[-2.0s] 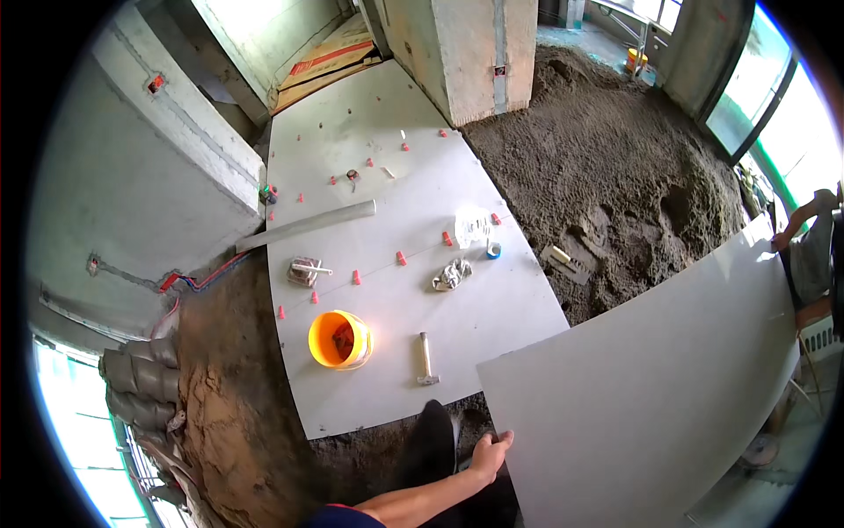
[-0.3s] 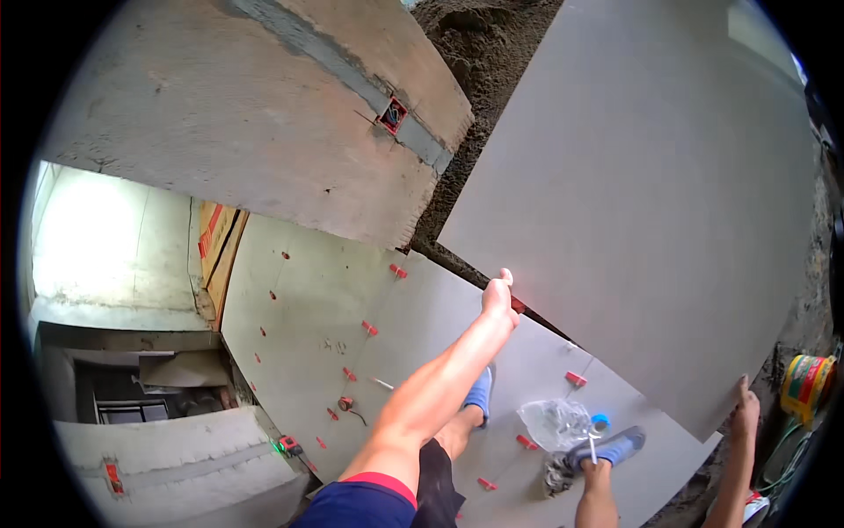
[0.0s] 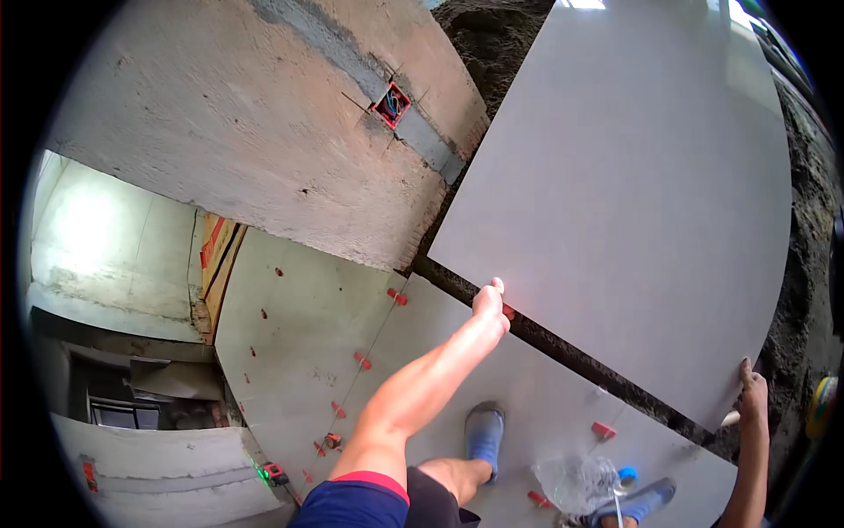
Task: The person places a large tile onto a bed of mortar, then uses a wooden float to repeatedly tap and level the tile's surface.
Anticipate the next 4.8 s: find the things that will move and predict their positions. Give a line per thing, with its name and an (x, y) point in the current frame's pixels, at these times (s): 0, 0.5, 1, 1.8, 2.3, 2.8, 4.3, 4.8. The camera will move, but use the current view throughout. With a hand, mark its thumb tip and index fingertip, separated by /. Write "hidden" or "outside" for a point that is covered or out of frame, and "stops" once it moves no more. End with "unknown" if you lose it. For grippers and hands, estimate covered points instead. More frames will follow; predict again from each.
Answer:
large grey floor tile: (640, 198) (599, 184) (581, 186) (574, 192) (574, 194) (564, 201) (587, 216) (572, 213)
left hand: (499, 279)/(507, 285) (487, 279)/(492, 284) (478, 277)/(483, 282) (475, 280)/(480, 284) (473, 280)/(478, 287) (471, 284)/(470, 298) (470, 276)/(463, 282) (470, 276)/(466, 283)
right hand: (749, 358)/(741, 376) (704, 342)/(699, 358) (688, 335)/(685, 352) (679, 338)/(676, 350) (676, 339)/(673, 352) (671, 337)/(671, 353) (662, 344)/(659, 360) (664, 348)/(663, 362)

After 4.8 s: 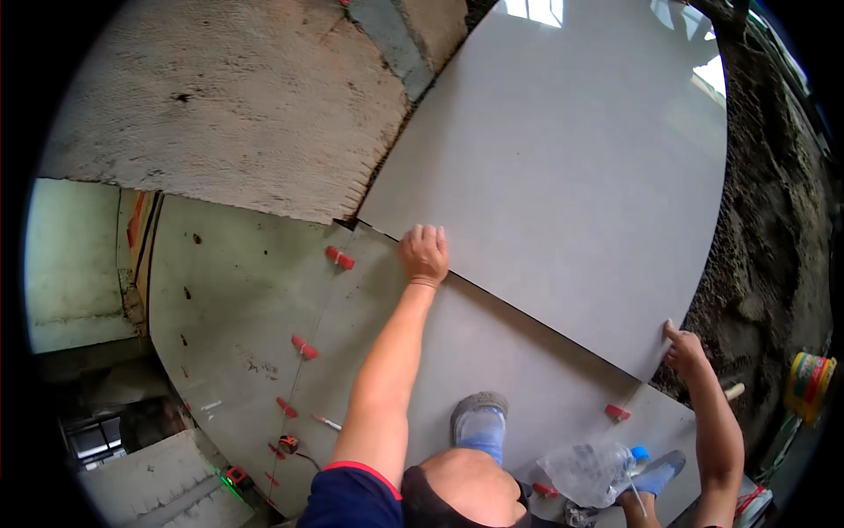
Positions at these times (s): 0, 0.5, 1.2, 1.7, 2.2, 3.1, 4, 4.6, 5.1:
large grey floor tile: (574, 152) (583, 182) (566, 190) (562, 204) (566, 201) (578, 159) (571, 154) (573, 181) (580, 184)
left hand: (436, 229)/(430, 238) (439, 225)/(430, 235) (438, 224)/(429, 235) (441, 226)/(431, 236) (440, 228)/(430, 239) (411, 174)/(383, 175) (417, 178)/(387, 175) (405, 181)/(377, 178) (396, 182)/(371, 174)

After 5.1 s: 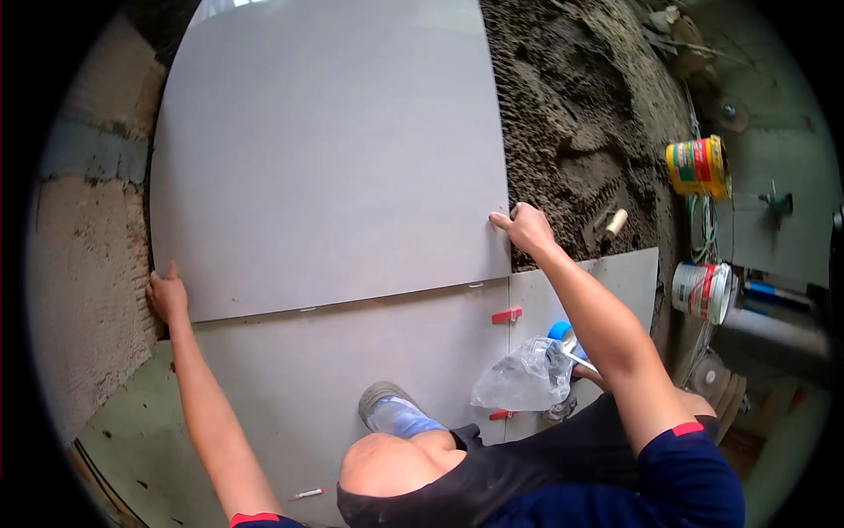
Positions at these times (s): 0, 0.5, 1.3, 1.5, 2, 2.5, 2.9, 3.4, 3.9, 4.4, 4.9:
large grey floor tile: (330, 132) (315, 52) stops
left hand: (170, 263)/(151, 272) (229, 267)/(204, 258) (441, 365)/(449, 339) (448, 365)/(445, 341) (427, 359)/(454, 332) (621, 332)/(615, 306) (679, 463)/(653, 431) (715, 463)/(683, 434) (773, 334)/(764, 305) outside (648, 486)/(635, 485)
right hand: (496, 217)/(517, 222) (594, 245)/(608, 244) (618, 301)/(621, 289) (641, 334)/(638, 319) (673, 366)/(668, 347) (658, 355)/(652, 351) (707, 348)/(703, 341) (626, 508)/(621, 505) (696, 430)/(690, 425) (719, 365)/(716, 353) (731, 323)/(724, 310)

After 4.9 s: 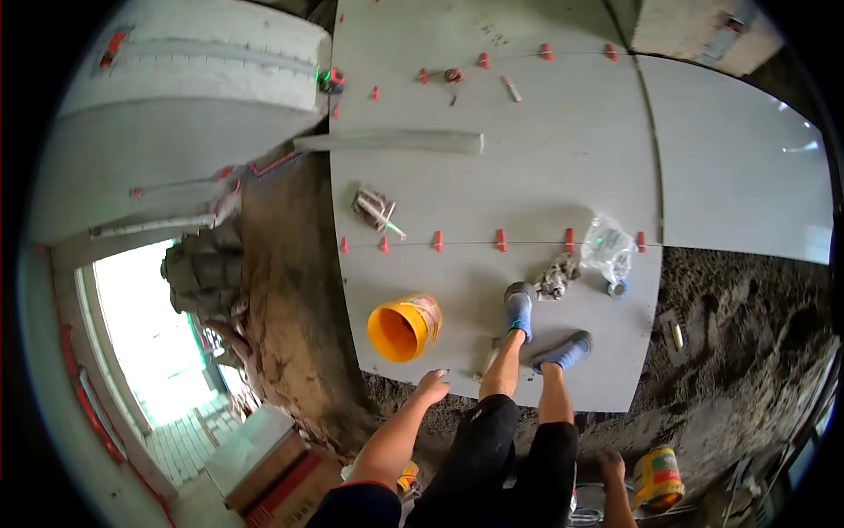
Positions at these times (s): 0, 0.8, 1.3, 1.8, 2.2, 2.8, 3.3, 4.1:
rectangular float with wooden handle: (374, 209) (374, 209) (394, 200) (529, 256) (696, 439) (741, 450) (765, 455) (836, 252)
left hand: (445, 383)/(444, 370) (409, 228)/(404, 228) (399, 209)/(400, 215) (488, 315)/(485, 320) outside/(638, 519) (680, 310)/(679, 302) (750, 322)/(744, 317) (770, 305)/(767, 312)
right hand: (601, 459)/(607, 454) (583, 488)/(591, 489) (546, 490)/(552, 491) (605, 462)/(608, 460) (663, 460)/(650, 452) (652, 524)/outside (754, 462)/(754, 459) (828, 271)/(825, 281)

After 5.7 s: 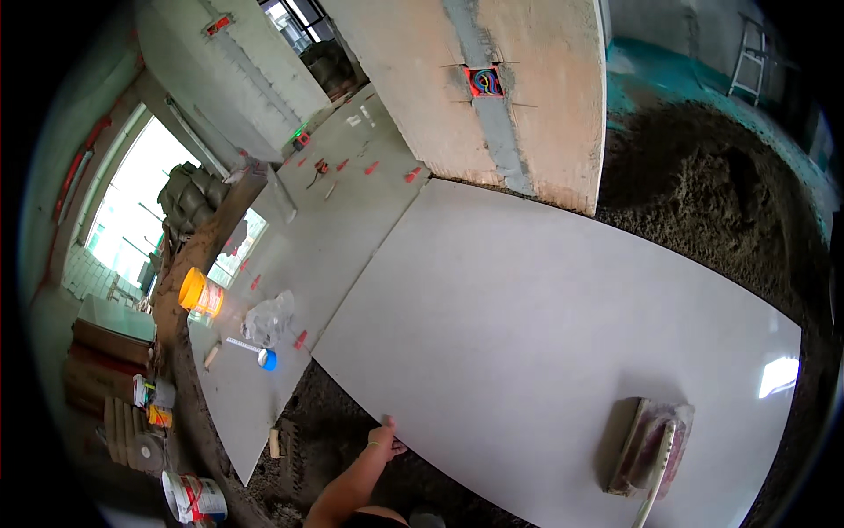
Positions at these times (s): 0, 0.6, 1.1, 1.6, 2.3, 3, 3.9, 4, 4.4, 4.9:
rectangular float with wooden handle: (654, 450) (654, 450) (654, 450) (654, 450) (712, 331) (495, 275) (502, 291) (499, 290) (469, 221) (397, 273)
left hand: (392, 416)/(400, 428) (392, 416)/(395, 427) (365, 439)/(369, 454) (319, 461)/(313, 468) (387, 324)/(362, 316) (372, 303)/(350, 304) (372, 338)/(352, 330) (370, 354)/(349, 348) (367, 352)/(347, 346) (363, 351)/(344, 346)
right hand: outside outside outside outside (729, 413)/(715, 448) (499, 286)/(502, 313) (504, 307)/(513, 337) (501, 307)/(512, 338) (472, 274)/(489, 295) (392, 290)/(406, 318)

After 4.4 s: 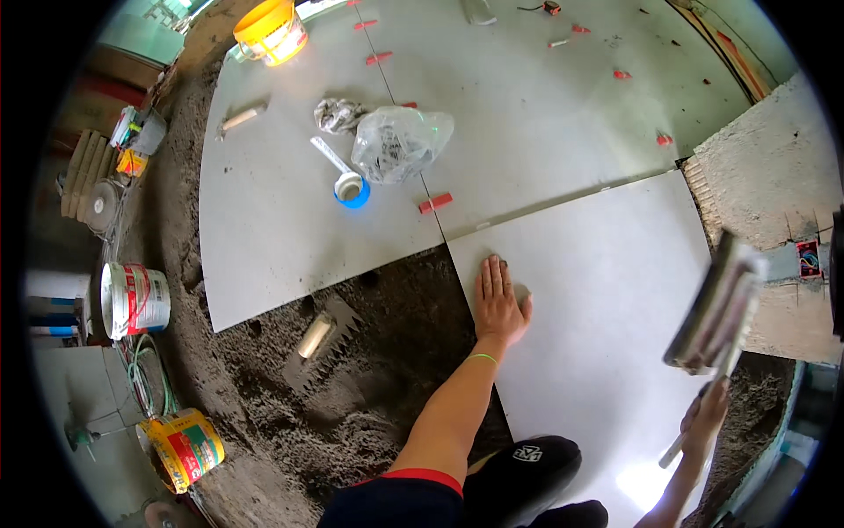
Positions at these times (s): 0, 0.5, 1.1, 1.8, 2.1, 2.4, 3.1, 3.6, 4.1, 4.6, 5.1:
rectangular float with wooden handle: (717, 308) (642, 271) (596, 305) (716, 294) (662, 298) (748, 424) (669, 451) outside outside outside outside
left hand: (528, 295)/(502, 263) (526, 293)/(501, 262) (524, 289)/(506, 252) (543, 270)/(522, 232) (537, 271)/(521, 232) (529, 258)/(517, 222) (636, 432)/(640, 406) (639, 432)/(645, 409) (640, 429)/(648, 407) (639, 422)/(646, 399) (639, 420)/(646, 397)
right hand: (709, 386)/(695, 398) (671, 339)/(654, 370) (617, 349)/(605, 370) (733, 353)/(712, 374) (679, 330)/(664, 352) (733, 478)/(714, 485) (672, 476)/(656, 475) outside outside outside outside

